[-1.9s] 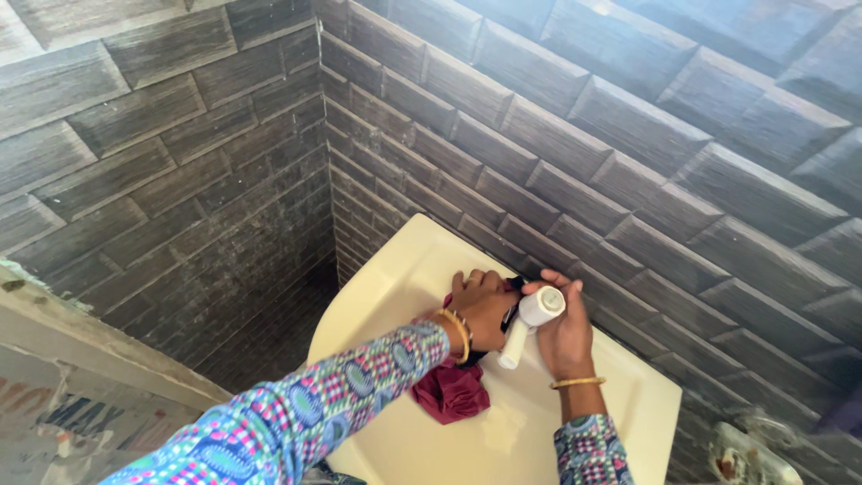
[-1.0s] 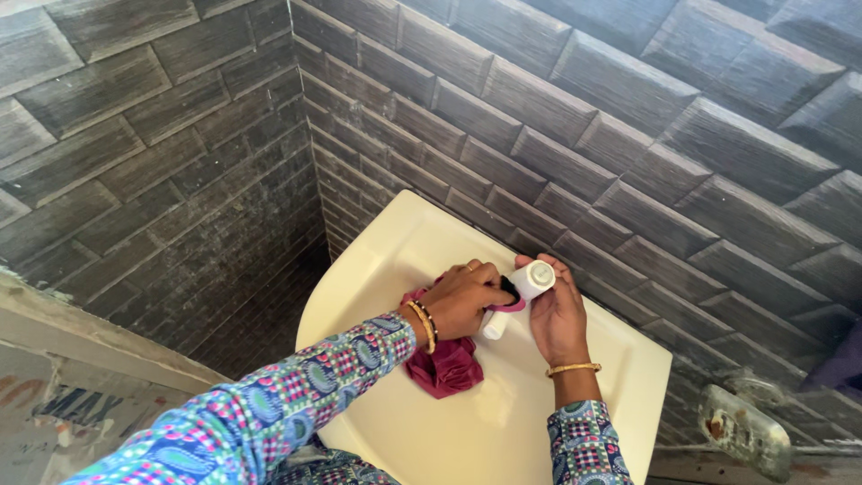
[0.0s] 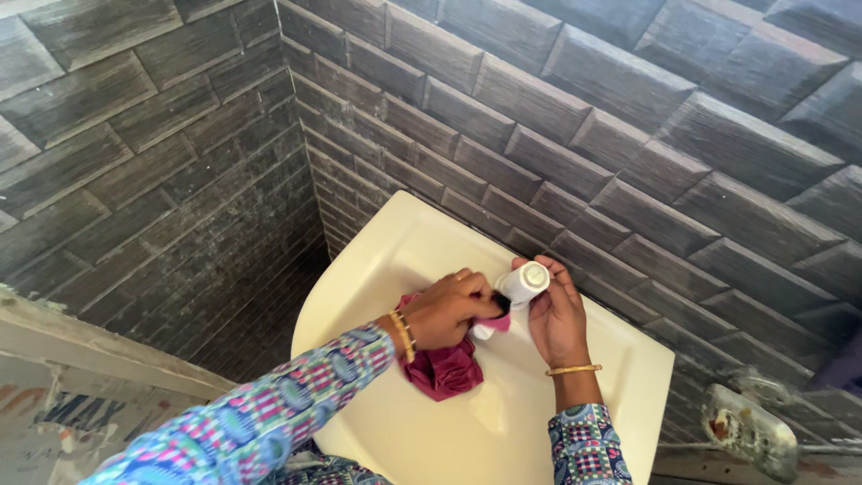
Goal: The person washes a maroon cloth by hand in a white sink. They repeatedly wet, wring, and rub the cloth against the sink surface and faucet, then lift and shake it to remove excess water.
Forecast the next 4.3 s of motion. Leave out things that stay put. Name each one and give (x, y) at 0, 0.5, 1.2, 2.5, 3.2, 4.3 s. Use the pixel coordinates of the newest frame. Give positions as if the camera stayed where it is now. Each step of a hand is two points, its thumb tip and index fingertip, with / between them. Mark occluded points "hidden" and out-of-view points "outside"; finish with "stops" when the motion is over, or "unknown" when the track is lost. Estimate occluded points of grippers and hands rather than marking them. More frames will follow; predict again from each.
maroon cloth with black trim: (444, 364) (445, 368) (443, 370) (443, 370) (426, 330) (464, 361)
left hand: (472, 321)/(496, 318) (460, 330)/(485, 330) (454, 335)/(480, 329) (454, 326)/(483, 320) (459, 366)/(475, 348) (498, 325)/(490, 314)
right hand: (546, 277)/(539, 260) (547, 278)/(539, 262) (545, 275)/(538, 260) (549, 273)/(541, 259) (465, 381)/(471, 356) (505, 340)/(509, 319)

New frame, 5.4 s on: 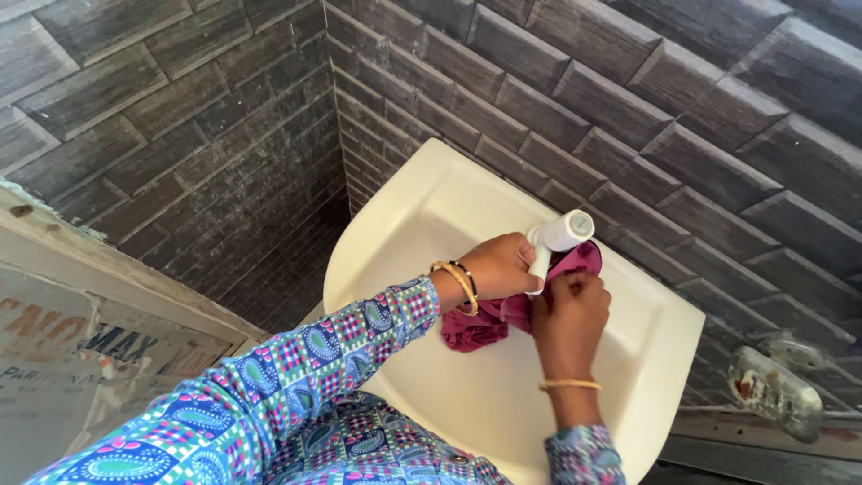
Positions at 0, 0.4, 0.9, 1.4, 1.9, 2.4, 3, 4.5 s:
maroon cloth with black trim: (509, 310) (523, 321) (512, 318) (507, 318) (508, 319) (518, 320) (593, 330) (618, 347)
left hand: (537, 287)/(528, 264) (542, 290)/(552, 289) (546, 286)/(544, 285) (546, 288)/(545, 286) (550, 286)/(548, 284) (534, 278)/(522, 277) (598, 298)/(646, 279) (654, 283)/(691, 274)
right hand: (536, 297)/(553, 282) (554, 319)/(578, 304) (552, 315)/(556, 299) (549, 310)/(552, 292) (539, 301)/(540, 270) (552, 316)/(556, 300) (618, 325)/(633, 309) (737, 368)/(741, 349)

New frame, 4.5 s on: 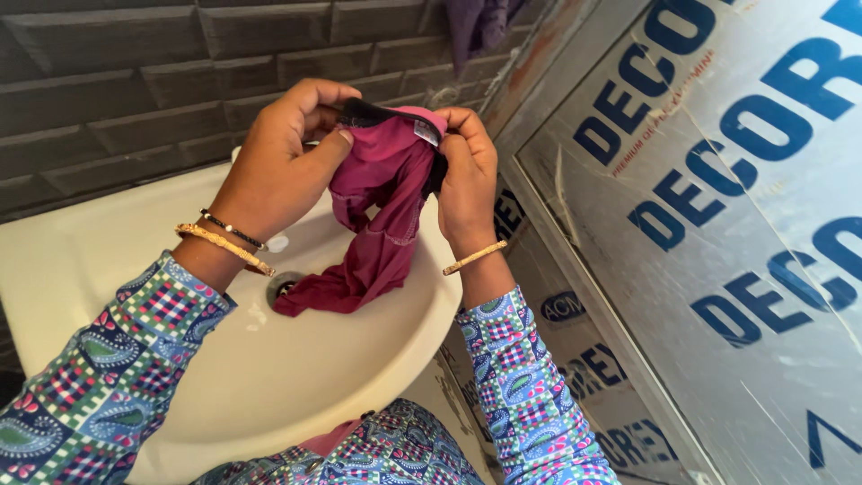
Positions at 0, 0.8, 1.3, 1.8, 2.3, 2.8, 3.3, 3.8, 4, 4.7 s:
maroon cloth with black trim: (381, 202) (438, 189) (369, 202) (368, 297) (356, 276) (384, 266) (367, 290) (349, 291) (364, 287) (345, 337)
left hand: (346, 134)/(357, 103) (513, 19)/(532, 10) (374, 42)/(391, 7) (350, 187)/(356, 179) (285, 190)/(294, 162) (281, 198)/(290, 160) (247, 255)/(243, 221) (243, 273)/(248, 241) (244, 274)/(253, 238) (248, 281)/(263, 233)
right hand: (442, 136)/(432, 122) (476, 133)/(494, 102) (411, 92)/(431, 52) (328, 248)/(325, 209) (323, 218)/(336, 175) (323, 309)/(318, 266) (298, 353)/(269, 313) (295, 331)/(276, 308) (322, 307)/(324, 272) (302, 397)/(292, 388)

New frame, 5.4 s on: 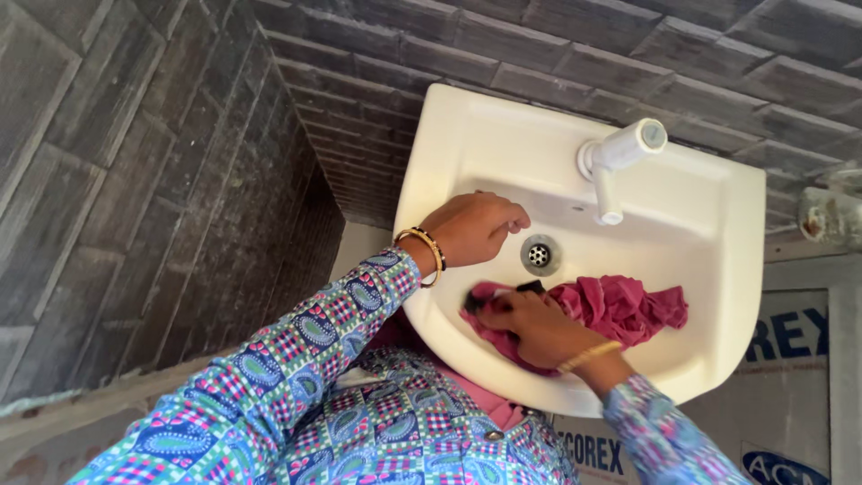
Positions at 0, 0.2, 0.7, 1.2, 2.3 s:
maroon cloth with black trim: (593, 310) (597, 310) (597, 304) (590, 308) (594, 292)
right hand: (508, 341)/(480, 327) (537, 364)/(502, 357) (526, 353)/(492, 344) (499, 321)/(460, 307) (563, 293)/(570, 258)

